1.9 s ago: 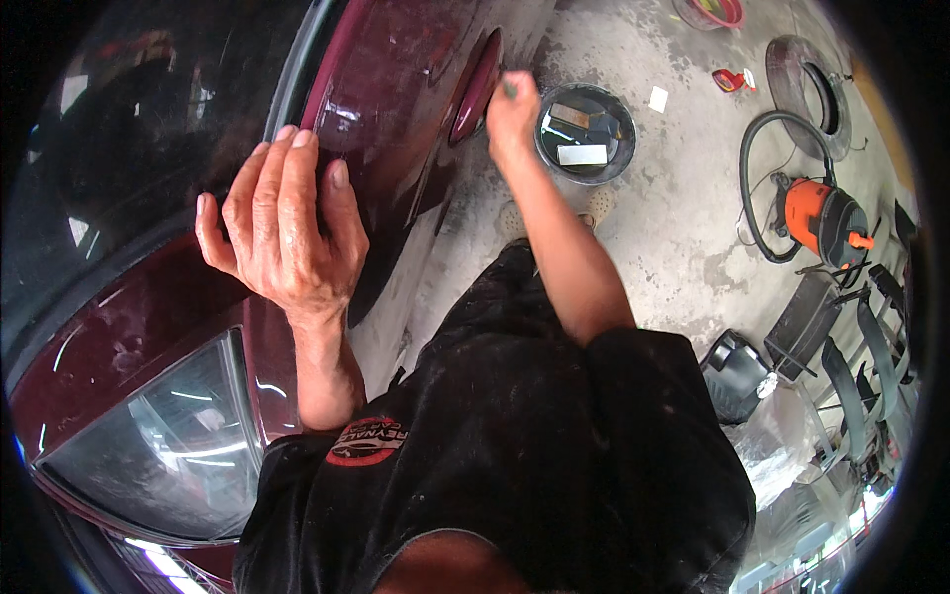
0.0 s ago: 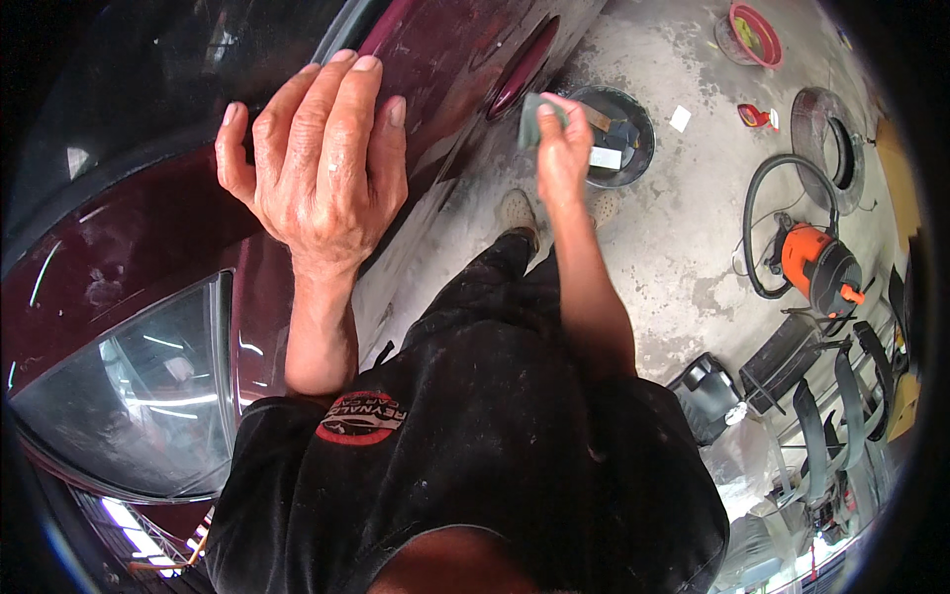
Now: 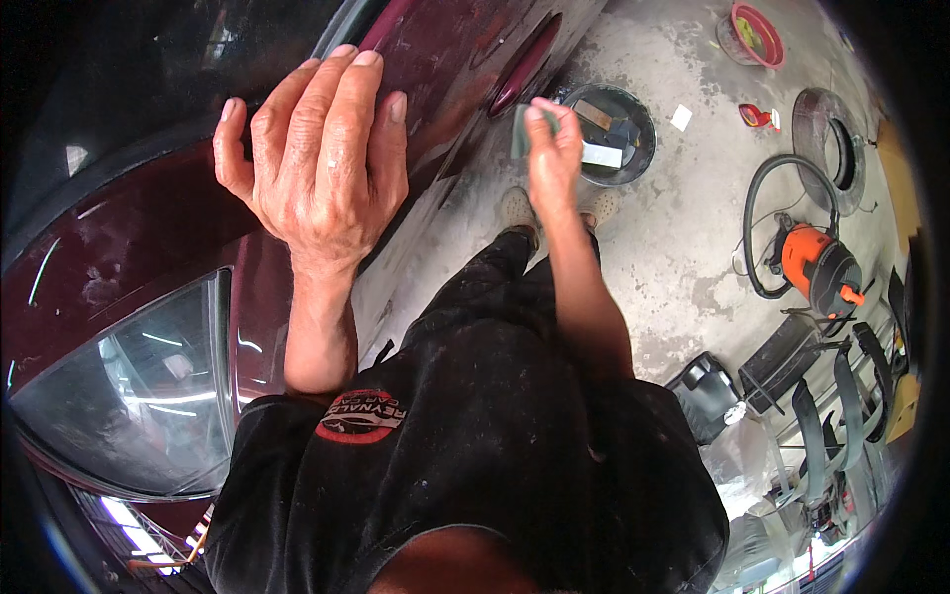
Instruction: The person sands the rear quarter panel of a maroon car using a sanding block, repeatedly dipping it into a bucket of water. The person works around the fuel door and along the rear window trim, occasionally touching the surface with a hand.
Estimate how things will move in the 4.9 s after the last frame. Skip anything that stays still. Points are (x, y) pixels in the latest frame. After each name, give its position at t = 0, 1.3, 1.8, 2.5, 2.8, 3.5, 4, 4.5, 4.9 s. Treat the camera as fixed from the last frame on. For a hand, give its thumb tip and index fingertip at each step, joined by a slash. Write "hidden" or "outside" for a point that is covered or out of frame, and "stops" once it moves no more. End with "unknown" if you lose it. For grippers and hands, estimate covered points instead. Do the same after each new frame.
green sanding block: (528, 129) (540, 99) (528, 126) (533, 84) (554, 56) (559, 45) (559, 43) (532, 96) (538, 82)
right hand: (530, 105)/(534, 100) (524, 72)/(537, 76) (502, 103)/(514, 106) (548, 55)/(547, 61) (559, 19)/(563, 27) (559, 18)/(563, 24) (568, 24)/(571, 29) (519, 88)/(524, 87) (531, 75)/(532, 75)

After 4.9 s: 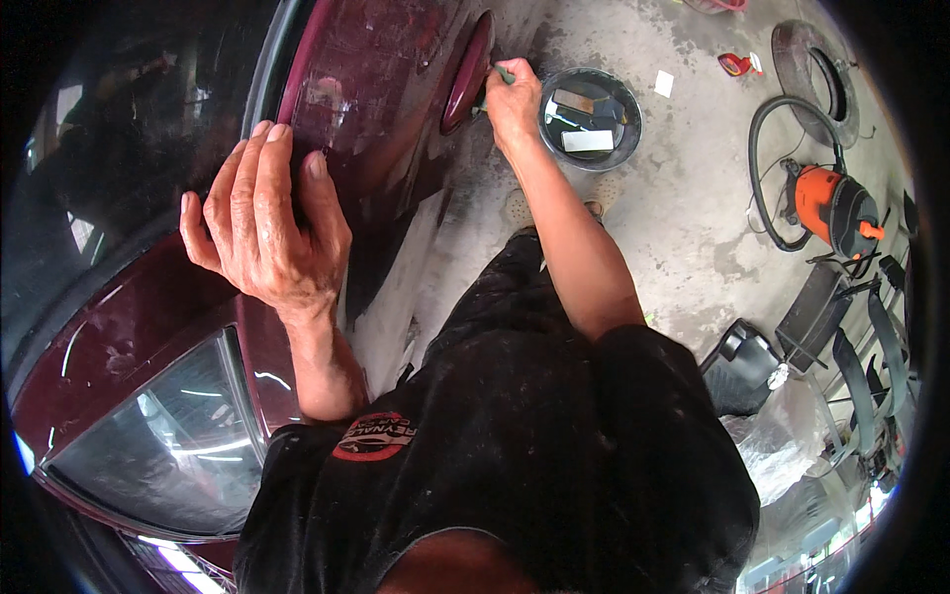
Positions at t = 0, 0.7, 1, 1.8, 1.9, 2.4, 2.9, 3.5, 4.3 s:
green sanding block: (497, 83) (483, 111) (493, 95) (499, 77) (485, 110) (483, 117) (493, 98) (498, 66) (663, 159)
left hand: (308, 150)/(285, 124) (304, 151)/(282, 125) (305, 155)/(282, 128) (302, 155)/(282, 130) (303, 156)/(281, 131) (305, 156)/(283, 129) (303, 155)/(282, 129) (297, 152)/(282, 126) (515, 116)/(491, 62)
right hand: (488, 78)/(490, 78) (471, 100)/(477, 101) (478, 91)/(483, 92) (485, 75)/(490, 73) (478, 93)/(483, 92) (478, 99)/(482, 99) (475, 99)/(478, 100) (487, 60)/(496, 65) (657, 153)/(659, 151)

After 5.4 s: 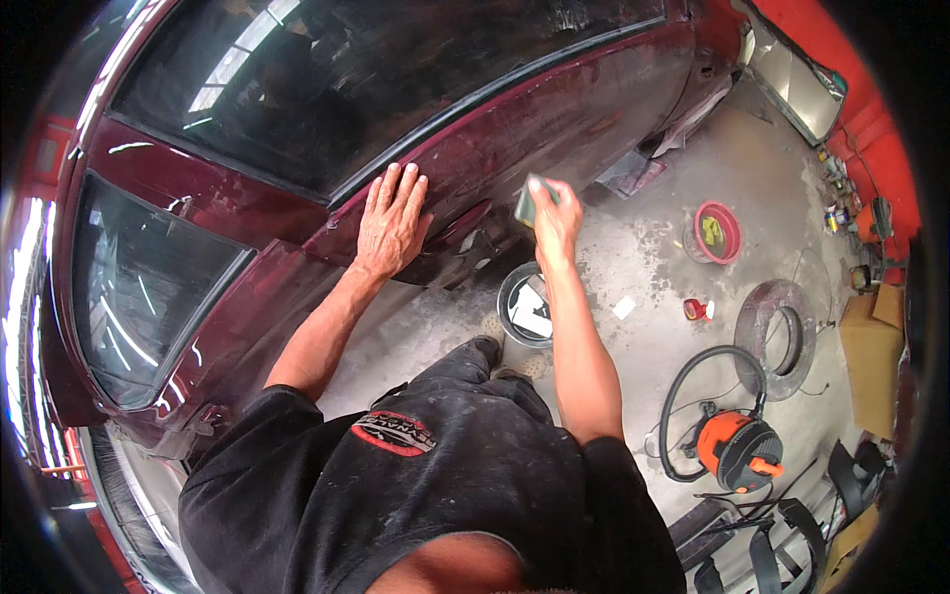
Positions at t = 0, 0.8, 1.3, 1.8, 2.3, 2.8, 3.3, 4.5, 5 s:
green sanding block: (530, 203) (538, 114) (613, 73) (652, 53) (645, 53) (634, 62) (646, 59) (679, 50) (683, 43)
left hand: (425, 217)/(424, 178) (440, 185)/(439, 158) (519, 112)/(531, 85) (527, 115)/(537, 83) (526, 118)/(536, 86) (522, 119)/(533, 86) (520, 121)/(531, 89) stops
right hand: (533, 183)/(538, 184) (544, 92)/(548, 99) (613, 57)/(615, 63) (656, 41)/(656, 48) (647, 43)/(651, 51) (640, 45)/(644, 53) (654, 42)/(657, 51) (680, 34)/(684, 43) (685, 31)/(689, 39)

